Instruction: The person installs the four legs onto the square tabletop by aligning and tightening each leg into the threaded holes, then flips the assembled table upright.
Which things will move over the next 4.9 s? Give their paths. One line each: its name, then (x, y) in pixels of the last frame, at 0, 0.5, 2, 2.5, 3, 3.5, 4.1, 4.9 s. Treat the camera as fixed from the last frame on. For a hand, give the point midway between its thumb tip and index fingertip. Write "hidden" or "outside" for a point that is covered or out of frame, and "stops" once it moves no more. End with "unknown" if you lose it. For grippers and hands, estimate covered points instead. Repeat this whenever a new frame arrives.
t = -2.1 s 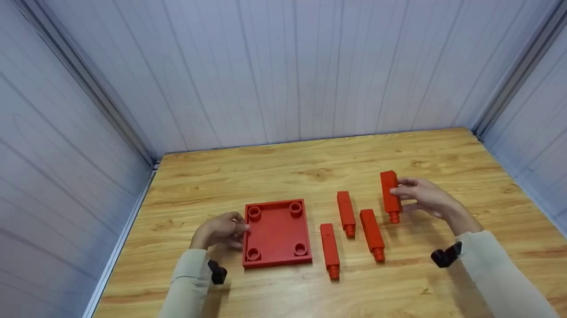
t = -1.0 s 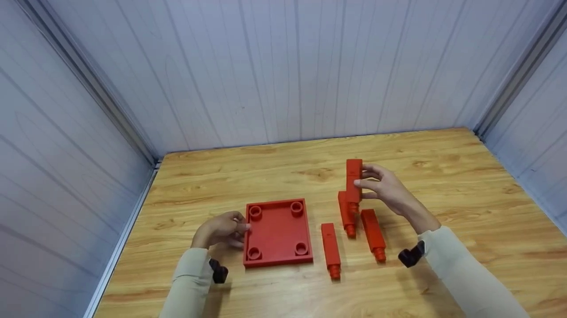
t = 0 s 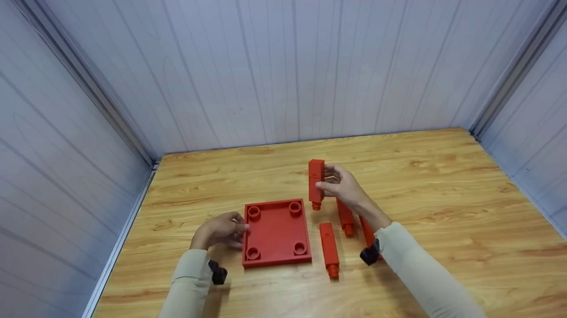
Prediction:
red square table leg: (316, 183) (297, 182) (257, 191) (251, 194) (248, 201) stops
right hand: (315, 174) (297, 173) (256, 183) (251, 186) (246, 193) (246, 195) (240, 189) (240, 187)

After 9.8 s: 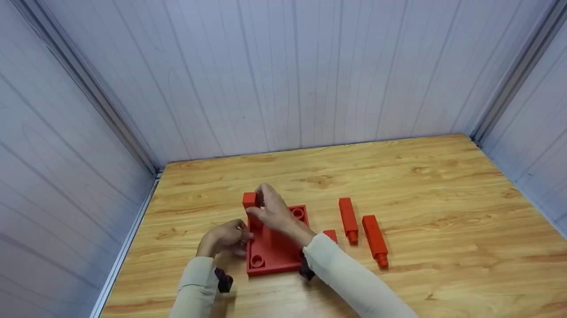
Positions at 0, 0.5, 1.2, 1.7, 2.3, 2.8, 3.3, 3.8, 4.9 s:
right hand: (248, 201) (247, 201) (263, 196) (284, 199) (302, 201) (318, 201) (334, 204) (348, 205) (368, 215)

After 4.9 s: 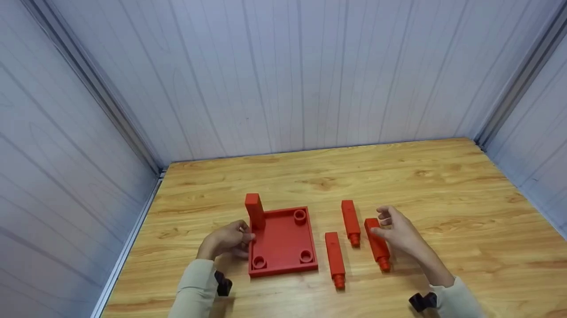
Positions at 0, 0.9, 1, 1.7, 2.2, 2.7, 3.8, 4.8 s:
red square table leg: (377, 243) (377, 244) (377, 243) (376, 232) (373, 222) (363, 216) (333, 202) (311, 200)
right hand: (371, 218) (368, 227) (370, 226) (373, 214) (374, 206) (363, 202) (335, 194) (313, 191)

